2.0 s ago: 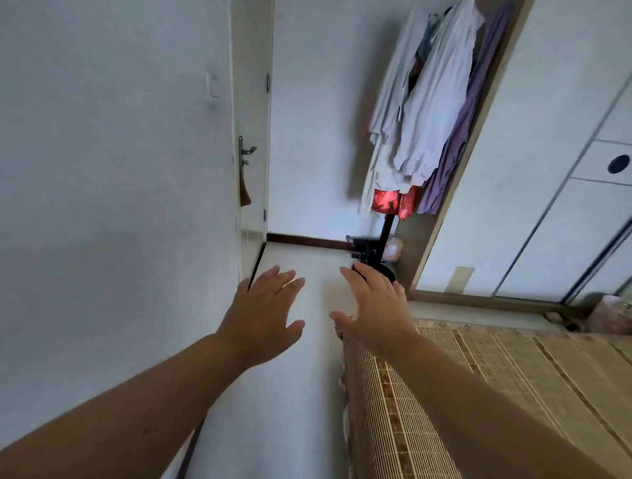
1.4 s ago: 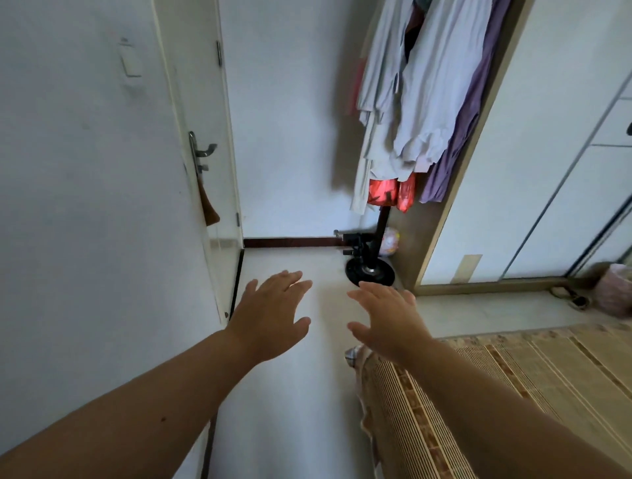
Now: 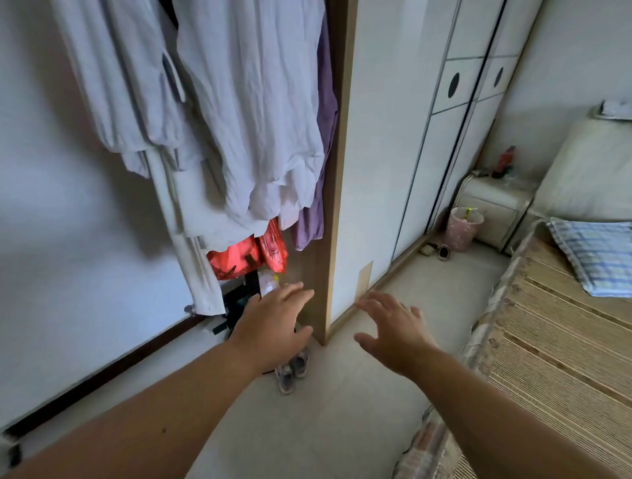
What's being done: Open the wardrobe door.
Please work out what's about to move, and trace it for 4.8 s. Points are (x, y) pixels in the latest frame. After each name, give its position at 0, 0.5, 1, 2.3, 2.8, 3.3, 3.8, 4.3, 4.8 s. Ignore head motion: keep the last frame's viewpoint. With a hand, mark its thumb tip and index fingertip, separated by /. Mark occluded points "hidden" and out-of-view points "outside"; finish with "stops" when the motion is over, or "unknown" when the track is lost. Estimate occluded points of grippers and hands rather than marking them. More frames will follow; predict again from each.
white sliding wardrobe door: (387, 128) (387, 128) (387, 128) (387, 128) (387, 128) outside outside outside outside
left hand: (311, 320)/(312, 283) (359, 262)/(365, 240) (435, 205)/(437, 194) (452, 117)/(452, 107) (445, 64)/(437, 51) (407, 17)/outside (416, 6)/outside outside outside
right hand: (352, 331)/(352, 295) (390, 279)/(399, 258) (458, 220)/(463, 207) (452, 121)/(450, 108) (448, 53)/(446, 38) outside outside (427, 2)/outside (448, 1)/outside

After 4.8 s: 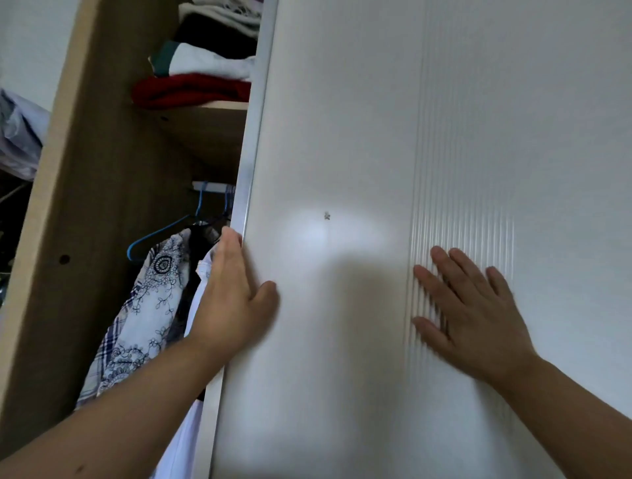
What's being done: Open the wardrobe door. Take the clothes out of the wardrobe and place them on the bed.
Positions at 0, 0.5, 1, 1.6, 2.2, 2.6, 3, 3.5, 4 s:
white sliding wardrobe door: (454, 237) (550, 212) (621, 207) outside (487, 262) stops
black trousers on a blue hanger: hidden hidden hidden hidden hidden (99, 336) (99, 336) (157, 300) (160, 287)
left hand: (270, 279)/(232, 229) (339, 289)/(352, 249) (438, 309)/(432, 258) (490, 312)/(472, 257) (303, 333)/(304, 279) (79, 272)/(98, 226) (75, 208)/(48, 153) (76, 190)/(58, 155) (71, 187)/(62, 158)
right hand: (417, 315)/(421, 270) (422, 274)/(428, 218) (418, 248)/(447, 197) (470, 249)/(491, 202) (355, 300)/(355, 260) (149, 279)/(156, 245) (112, 234)/(148, 202) (176, 240)/(183, 240) (191, 212)/(195, 219)

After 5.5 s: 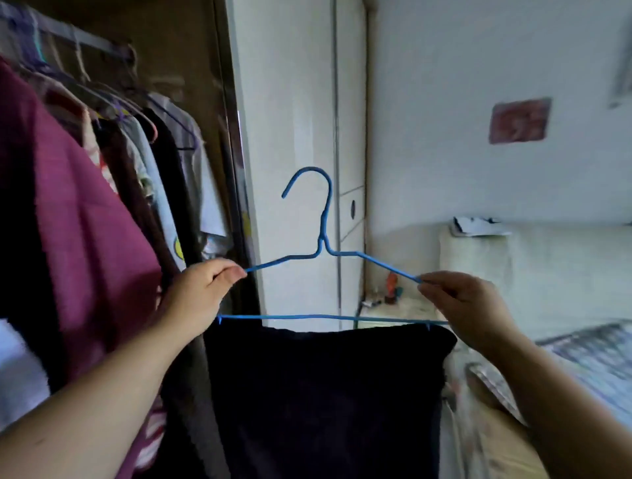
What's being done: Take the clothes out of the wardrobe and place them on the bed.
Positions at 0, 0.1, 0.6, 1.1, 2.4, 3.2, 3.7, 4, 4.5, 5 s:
black trousers on a blue hanger: (326, 400) (331, 457) outside hidden hidden hidden hidden hidden hidden hidden
left hand: (241, 267)/(247, 277) (256, 309)/(264, 314) outside unknown
right hand: (421, 289)/(413, 286) (452, 356)/(445, 350) unknown

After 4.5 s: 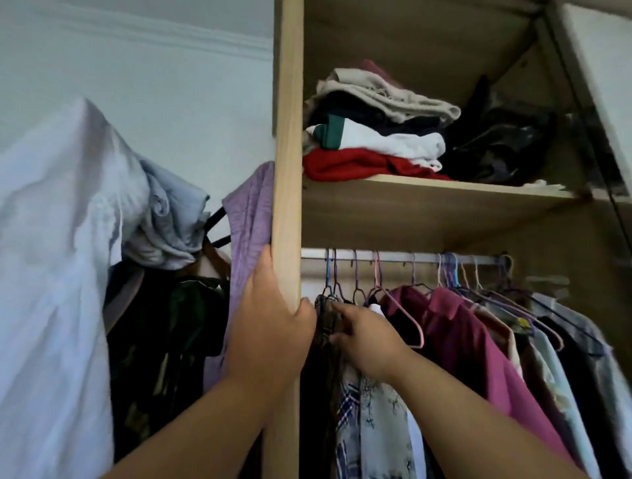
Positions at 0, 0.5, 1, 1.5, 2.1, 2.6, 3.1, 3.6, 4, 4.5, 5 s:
plaid shirt on a blue hanger: (346, 405) (343, 382) (357, 392) outside hidden hidden hidden hidden hidden hidden hidden
left hand: (304, 296)/(266, 239) (305, 301)/(275, 240) (301, 295)/(263, 239) (430, 398)/(436, 329) outside unknown
right hand: (333, 335)/(326, 307) (359, 316)/(348, 314) (387, 297)/(382, 292) outside unknown

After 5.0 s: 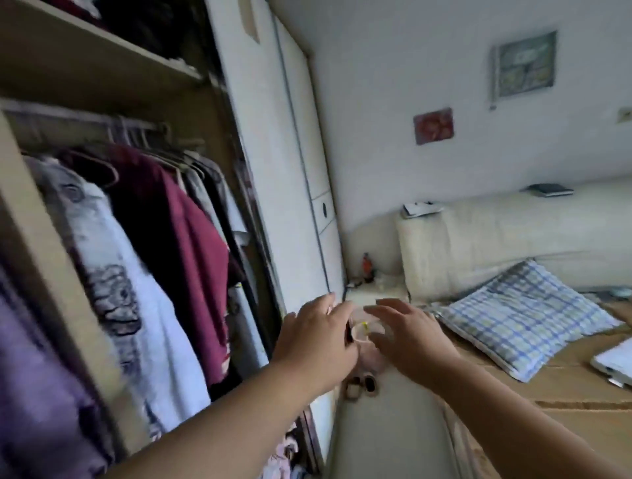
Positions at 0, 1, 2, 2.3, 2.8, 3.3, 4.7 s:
black-and-white floral blouse on a purple hanger: (99, 277) (99, 277) (40, 229) (120, 256) (234, 318) (327, 434) outside
left hand: (358, 334)/(357, 294) outside outside outside (158, 239)/(140, 220) (259, 318)/(265, 315) outside
right hand: (366, 329)/(357, 299) (48, 165)/(50, 160) (62, 127)/(48, 129) (162, 153)/(146, 150) (281, 223)/(265, 215) (402, 366)/(383, 353) unknown

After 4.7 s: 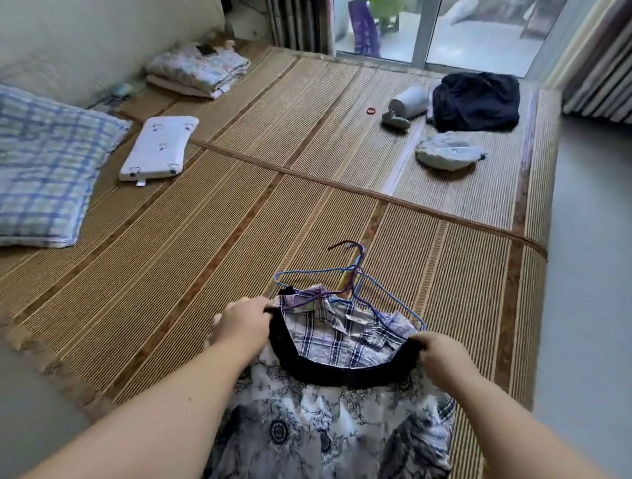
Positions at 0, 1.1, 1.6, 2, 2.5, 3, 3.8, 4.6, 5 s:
black-and-white floral blouse on a purple hanger: (336, 425) hidden hidden hidden hidden hidden hidden (402, 478) (402, 478)

